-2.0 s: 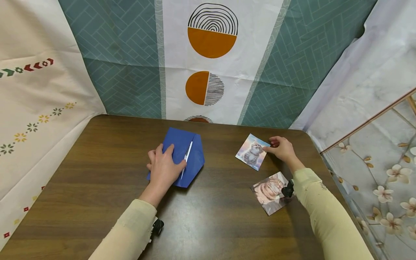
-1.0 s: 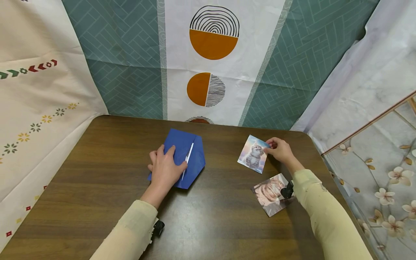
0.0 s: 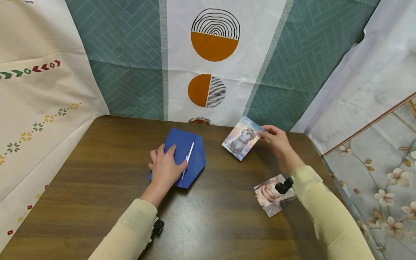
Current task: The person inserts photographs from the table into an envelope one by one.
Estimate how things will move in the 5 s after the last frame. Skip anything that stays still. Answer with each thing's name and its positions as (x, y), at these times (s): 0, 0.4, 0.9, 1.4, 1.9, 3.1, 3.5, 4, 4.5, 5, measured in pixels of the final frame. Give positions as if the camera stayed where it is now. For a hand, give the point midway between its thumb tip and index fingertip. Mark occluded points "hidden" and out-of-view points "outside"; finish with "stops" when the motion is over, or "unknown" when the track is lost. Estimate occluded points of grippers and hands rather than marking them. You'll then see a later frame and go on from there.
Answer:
gray kitten photograph: (242, 138) (236, 137) (222, 148) (209, 162) (202, 169) (197, 161) (194, 161) stops
right hand: (257, 130) (253, 127) (239, 134) (222, 145) (212, 150) (205, 143) (198, 143) (198, 142) (199, 147) (197, 146)

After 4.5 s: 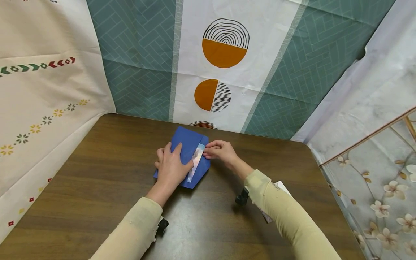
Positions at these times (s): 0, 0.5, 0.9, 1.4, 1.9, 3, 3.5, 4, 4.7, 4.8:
orange cat photograph: (267, 217) (267, 217) (267, 217) (267, 217) (267, 217) (267, 217) (276, 197) (272, 197) (256, 188) (252, 186)
right hand: (203, 149) (201, 148) (203, 145) (204, 146) (221, 144) (263, 174) (278, 186) (272, 188) (253, 178) (250, 177)

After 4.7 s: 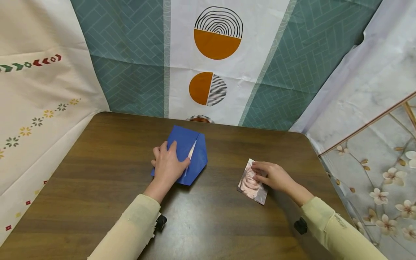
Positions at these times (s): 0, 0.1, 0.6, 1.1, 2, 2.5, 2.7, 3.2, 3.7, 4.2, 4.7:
orange cat photograph: (253, 183) (250, 181) (240, 177) (242, 175) (242, 175) (242, 175) (242, 175) (240, 177) (242, 179) (242, 176) (233, 172)
right hand: (252, 172) (248, 171) (238, 168) (239, 164) (255, 161) (254, 162) (253, 163) (251, 166) (250, 165) (248, 158) (242, 153)

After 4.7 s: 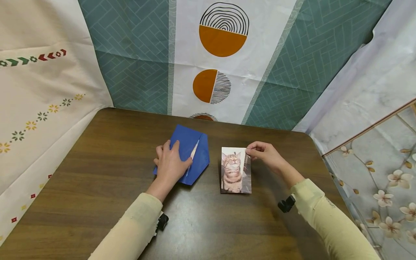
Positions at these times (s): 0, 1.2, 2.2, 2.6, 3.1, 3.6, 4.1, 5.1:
orange cat photograph: (236, 170) (214, 170) (206, 159) (206, 159) (204, 159) (204, 158) (203, 158) (200, 157)
left hand: (182, 149) (187, 148) (188, 148) (188, 149) (188, 149) stops
right hand: (245, 152) (217, 150) (214, 142) (213, 142) (213, 142) (213, 143) (210, 143) (206, 146)

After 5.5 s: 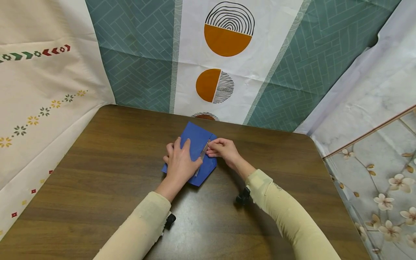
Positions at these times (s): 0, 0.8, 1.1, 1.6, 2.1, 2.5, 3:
right hand: (207, 145) (206, 145) (206, 146) (216, 146) (234, 148) (242, 150) (247, 154)

